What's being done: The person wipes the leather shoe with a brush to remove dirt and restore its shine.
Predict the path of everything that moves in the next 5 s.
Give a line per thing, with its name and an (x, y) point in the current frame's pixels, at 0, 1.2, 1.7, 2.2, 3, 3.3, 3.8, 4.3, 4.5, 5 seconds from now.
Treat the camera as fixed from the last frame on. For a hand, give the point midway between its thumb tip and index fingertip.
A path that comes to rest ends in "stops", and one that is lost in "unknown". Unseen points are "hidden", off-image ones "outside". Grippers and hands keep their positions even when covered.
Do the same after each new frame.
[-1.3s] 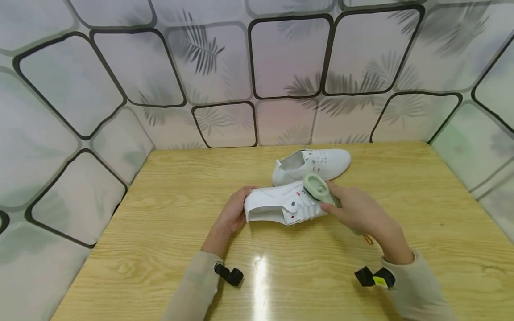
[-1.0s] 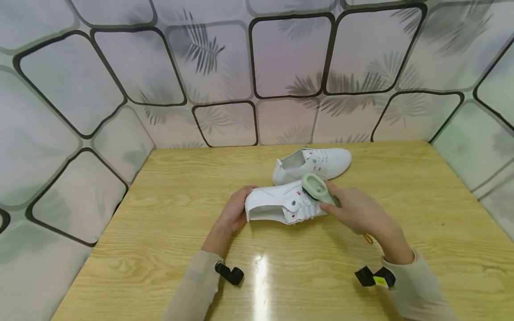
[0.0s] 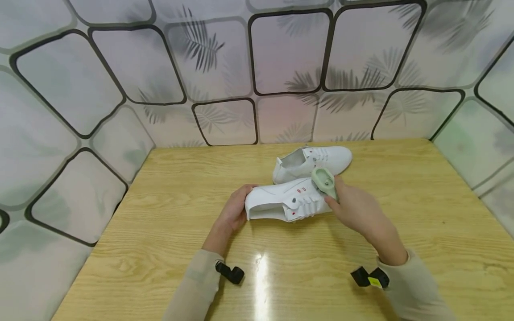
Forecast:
pale green shoe brush: (332, 193) (327, 196) (332, 188) (323, 192) (321, 196) (319, 196) (323, 192) (322, 188) (319, 191) (313, 193)
right hand: (326, 189) (324, 187) (324, 183) (319, 184) (318, 185) stops

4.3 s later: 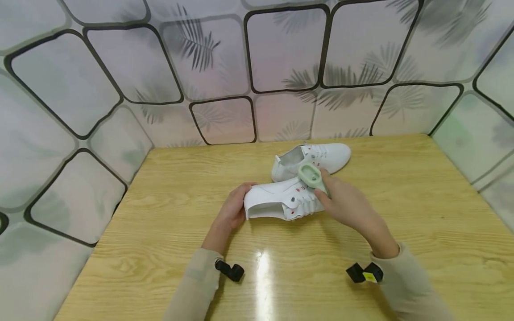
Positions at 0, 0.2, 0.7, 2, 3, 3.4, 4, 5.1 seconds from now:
pale green shoe brush: (320, 186) (318, 189) (312, 191) (309, 191) (307, 189) (312, 183) (309, 181) (296, 188)
right hand: (314, 183) (313, 183) (314, 185) (312, 186) (308, 186) (309, 185) (306, 183) (295, 185)

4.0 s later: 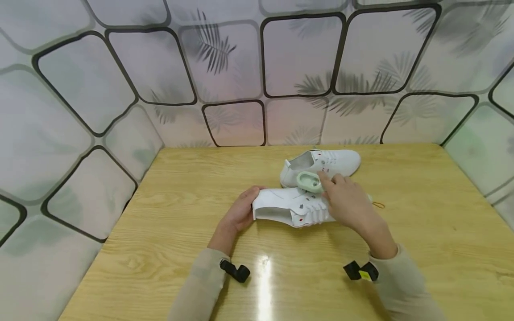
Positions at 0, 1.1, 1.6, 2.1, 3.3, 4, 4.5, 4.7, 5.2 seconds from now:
pale green shoe brush: (320, 185) (306, 192) (312, 191) (321, 190) (322, 193) (295, 192) (293, 191) (275, 192) (281, 194)
right hand: (317, 188) (305, 189) (310, 188) (315, 188) (316, 191) (293, 188) (289, 187) (274, 189) (279, 191)

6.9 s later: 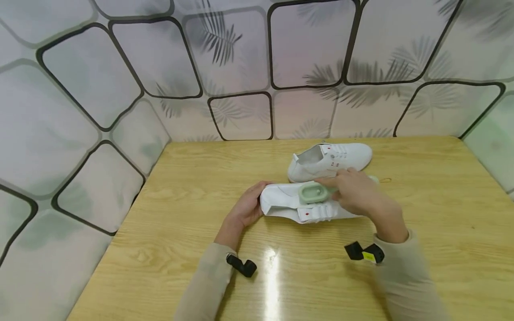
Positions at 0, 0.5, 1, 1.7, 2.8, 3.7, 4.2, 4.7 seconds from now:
pale green shoe brush: (328, 191) (301, 198) (348, 190) (355, 191) (373, 201) (357, 201) (368, 212) (371, 209)
right hand: (319, 189) (299, 193) (336, 187) (346, 187) (365, 200) (355, 201) (361, 211) unknown

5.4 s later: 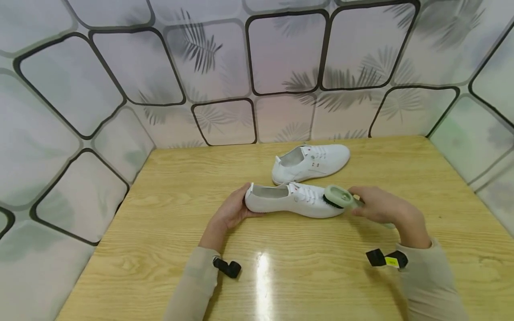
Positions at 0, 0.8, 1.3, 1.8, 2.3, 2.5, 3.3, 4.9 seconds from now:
white leather shoe: (295, 200) (290, 202) (282, 200) stops
pale green shoe brush: (351, 202) (347, 201) (348, 198) (347, 200) (353, 198) (346, 196) hidden (341, 194)
left hand: (257, 186) (257, 203) (252, 205) stops

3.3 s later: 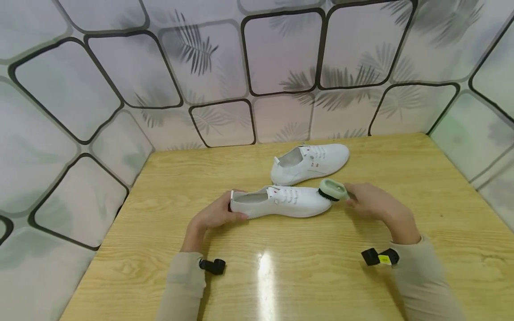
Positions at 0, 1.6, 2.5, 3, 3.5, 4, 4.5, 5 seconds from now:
pale green shoe brush: hidden (341, 194) (341, 193) (340, 196) (353, 189) (350, 196) (351, 211) (350, 212)

